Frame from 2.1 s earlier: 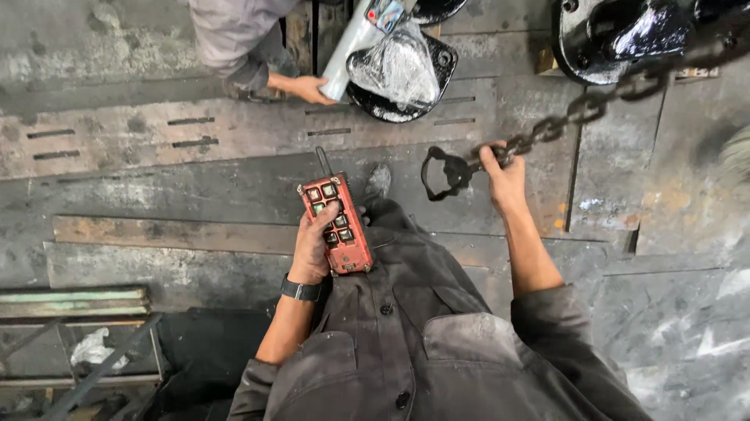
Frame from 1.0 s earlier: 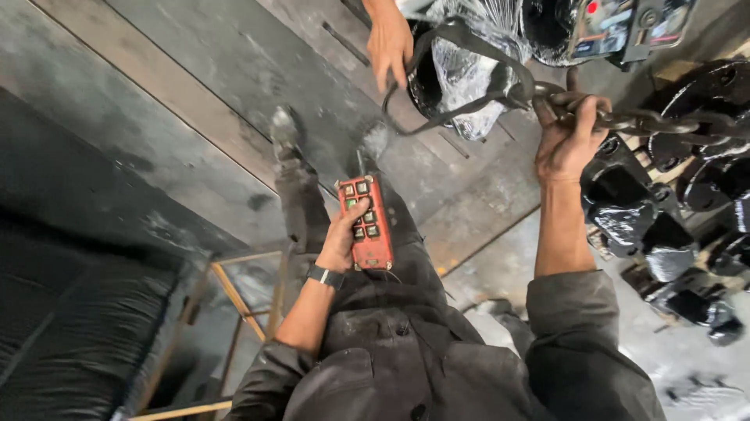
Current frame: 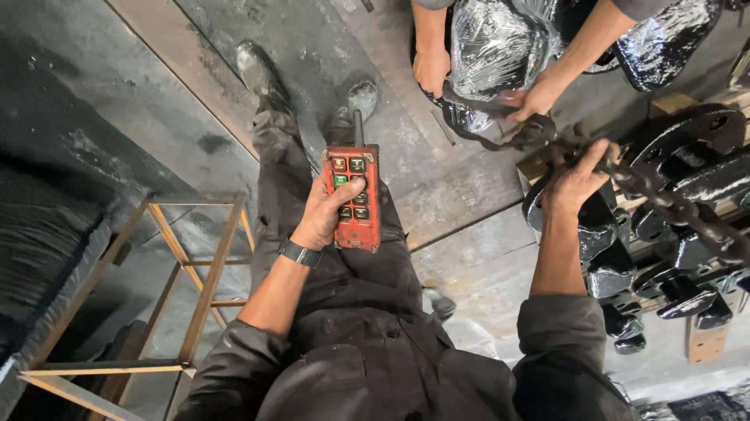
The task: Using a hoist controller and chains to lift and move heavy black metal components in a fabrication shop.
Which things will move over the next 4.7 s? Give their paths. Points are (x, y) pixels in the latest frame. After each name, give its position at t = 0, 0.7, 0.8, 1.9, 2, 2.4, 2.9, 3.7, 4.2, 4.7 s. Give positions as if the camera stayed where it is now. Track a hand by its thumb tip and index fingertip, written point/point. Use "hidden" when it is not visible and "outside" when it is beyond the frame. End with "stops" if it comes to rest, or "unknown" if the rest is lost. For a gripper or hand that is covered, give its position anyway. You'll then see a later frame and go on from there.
red hoist remote controller: (354, 196) (347, 197) (348, 196) (334, 205) (336, 204) (330, 209) (334, 213) (335, 224) (340, 220) (340, 212)
hoist chain with hook: (592, 158) (559, 172) (555, 156) (556, 171) (555, 170) (574, 159) (616, 134) (650, 161) (692, 178) (728, 227)
black lifting sling strap: (492, 123) (508, 104) (522, 99) (520, 97) (513, 89) (526, 66) (563, 77) (573, 102) (594, 96) (615, 117)
left hand: (359, 182)/(365, 170) (354, 182)/(358, 170) (354, 184)/(357, 170) (330, 180)/(336, 172) (334, 180)/(339, 174) (325, 185)/(333, 178) (331, 190)/(341, 182) (339, 198)/(350, 188) (345, 193)/(355, 186) (346, 184)/(357, 182)
right hand: (602, 143)/(600, 139) (533, 144)/(531, 144) (527, 130)/(526, 128) (527, 151)/(534, 146) (524, 151)/(530, 145) (537, 146)/(546, 142) (593, 108)/(589, 113) (637, 132)/(630, 145) (698, 152)/(687, 169) outside/(728, 226)

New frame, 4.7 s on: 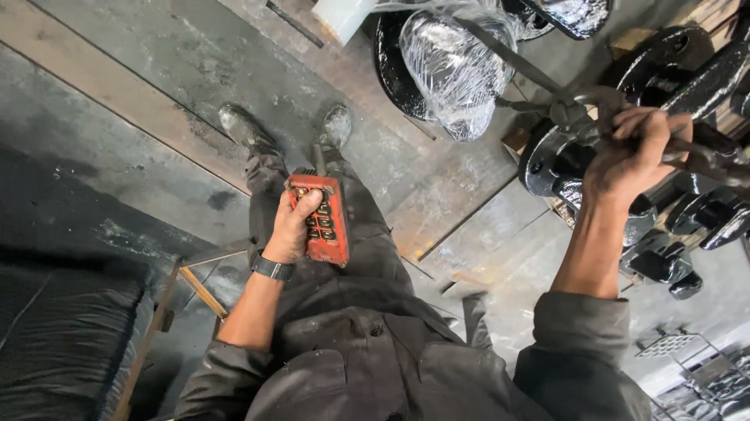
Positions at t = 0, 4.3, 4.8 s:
red hoist remote controller: (321, 219) (629, 188) (570, 183)
black lifting sling strap: (527, 72) outside (638, 29)
plastic-wrapped black metal bollard: (449, 68) outside outside
left hand: (318, 193)/(330, 190) (738, 111)/(708, 60) unknown
right hand: (663, 115)/(652, 134) (598, 185)/(613, 189) (553, 179)/(571, 191)

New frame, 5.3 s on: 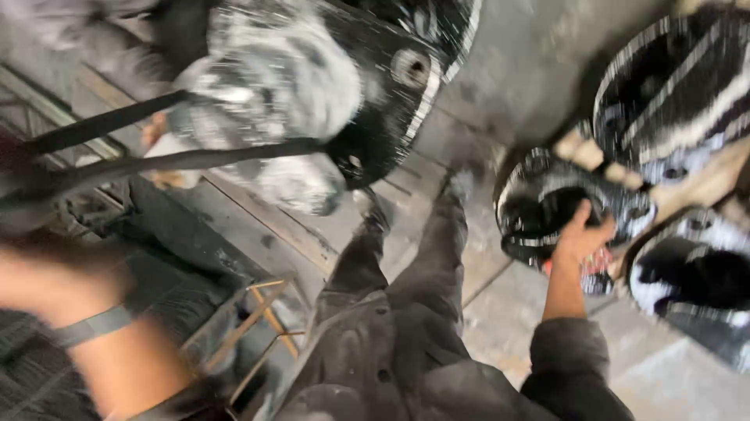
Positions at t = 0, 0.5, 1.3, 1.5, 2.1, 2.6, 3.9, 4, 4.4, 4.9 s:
red hoist remote controller: (589, 260) (555, 279) stops
hoist chain with hook: (23, 187) outside stops
black lifting sling strap: (152, 161) (179, 148) (131, 141) (118, 150) (111, 166) (109, 178) (107, 149) (91, 153) (88, 161) (146, 164)
plastic-wrapped black metal bollard: (293, 105) (248, 114) (194, 129) (187, 136) (177, 138) (159, 132) (225, 124) (192, 134) (195, 155) (193, 165)
left hand: outside (228, 160)/(189, 152) (177, 188)/(176, 186) (130, 211)/(140, 198) (116, 221)/(139, 190) (73, 163)/(105, 162) (164, 199)/(134, 170) (168, 200)/(155, 174) (159, 196)/(152, 184) (129, 178)/(124, 148)
right hand: (582, 200)/(607, 204) (249, 181)/(249, 128) (159, 45)/(164, 24) (109, 46)/(114, 26) (92, 59)/(104, 52) (146, 55)/(155, 37) (292, 122)/(287, 97) (264, 18)/(272, 32) (156, 59)/(170, 44) (241, 157)/(252, 144)

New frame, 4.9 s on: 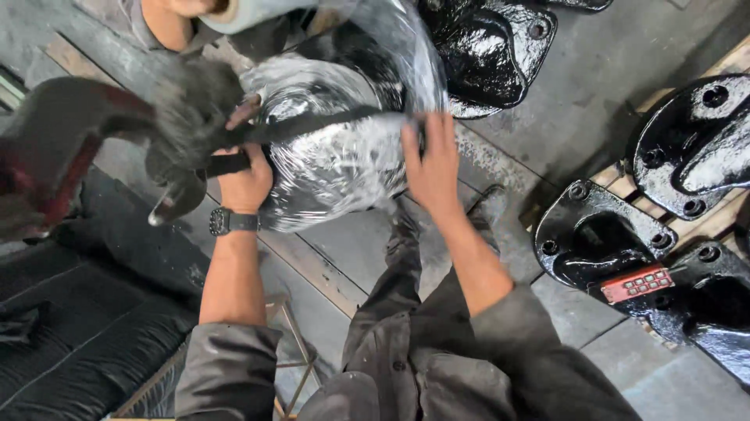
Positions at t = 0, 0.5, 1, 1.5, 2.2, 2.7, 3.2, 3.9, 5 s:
black lifting sling strap: (287, 126) (260, 169) (284, 169) (325, 146) (305, 185) (255, 138) (239, 146) (232, 189) (292, 114)
plastic-wrapped black metal bollard: (340, 134) (349, 110) (359, 104) (388, 103) (393, 105) (363, 121) (351, 104) (341, 108) (412, 69)
left hand: (248, 142)/(256, 105) (243, 59)/(244, 67) (256, 84)/(255, 95) (287, 88)/(289, 90) (329, 30)/(320, 45) (249, 180)/(252, 173) (188, 127)/(213, 123) outside/(253, 11) (270, 36)/(277, 43)
right hand: (408, 129)/(417, 118) (444, 180)/(465, 169) (437, 99)/(431, 81) (352, 67)/(347, 36) (394, 117)/(395, 77) outside (261, 93)/(286, 106) (370, 187)/(397, 164) (483, 135)/(491, 112)

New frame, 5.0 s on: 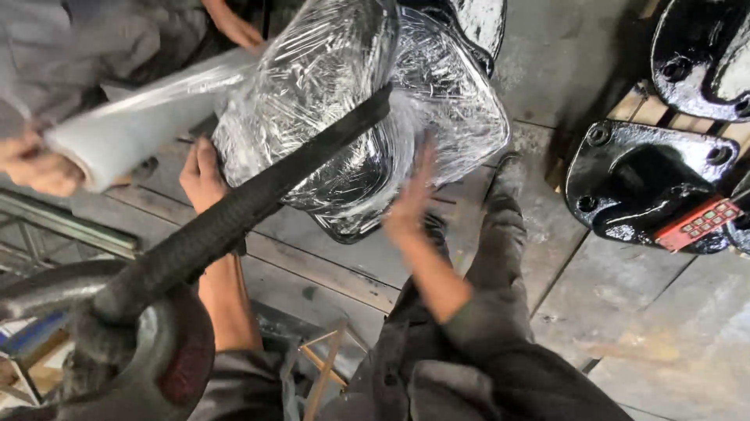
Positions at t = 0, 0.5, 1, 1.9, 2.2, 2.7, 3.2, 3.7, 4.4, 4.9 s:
black lifting sling strap: (246, 205) (235, 150) (276, 185) (160, 276) (144, 274) (175, 241) (227, 204) (241, 224) (296, 192) (160, 227)
plastic-wrapped black metal bollard: (346, 111) (343, 98) (326, 106) (275, 216) (253, 227) (248, 209) (289, 155) (316, 140) (332, 129) (311, 158)
left hand: (205, 137)/(217, 134) (230, 148)/(230, 136) (169, 94)/(177, 102) (350, 260)/(286, 297) (328, 274)/(262, 301) (201, 299)/(187, 284) (184, 229)/(191, 226) (162, 171)/(168, 156) (190, 135)/(191, 128) (204, 45)/(193, 51)

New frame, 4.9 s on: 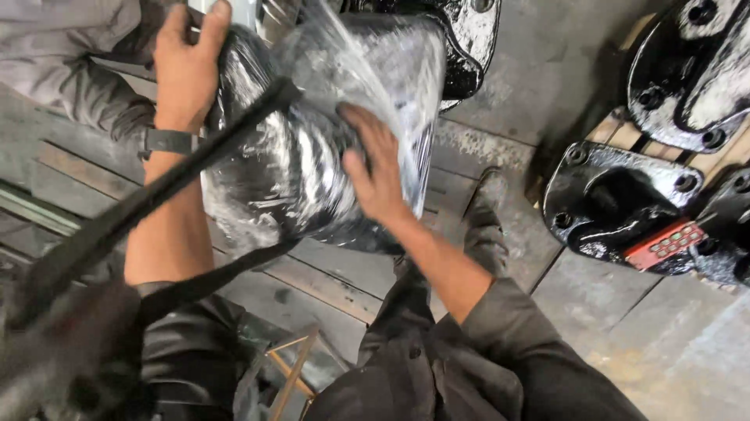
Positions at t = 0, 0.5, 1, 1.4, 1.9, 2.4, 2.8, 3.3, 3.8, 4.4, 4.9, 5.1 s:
black lifting sling strap: (158, 193) (238, 266) (222, 291) (198, 339) (123, 249) (141, 166) (177, 181) (217, 238) (225, 212) (242, 138) (262, 177) (273, 195)
plastic-wrapped black metal bollard: (316, 140) (320, 186) (283, 208) (286, 194) (290, 193) (267, 174) (262, 160) (271, 168) (286, 154) (302, 126) (316, 143) (315, 157)
left hand: (220, 19)/(207, 25) (220, 289)/(209, 281) (162, 292)/(178, 282) (136, 227)/(173, 229) (204, 199)/(211, 173) (205, 247)/(230, 242) (164, 229)/(177, 237) (121, 200)/(114, 188) (129, 183)/(146, 172) (167, 187)/(184, 174) (175, 184)/(182, 168) (179, 192)/(184, 176)
right hand: (346, 152)/(345, 108) (259, 87)/(260, 55) unknown

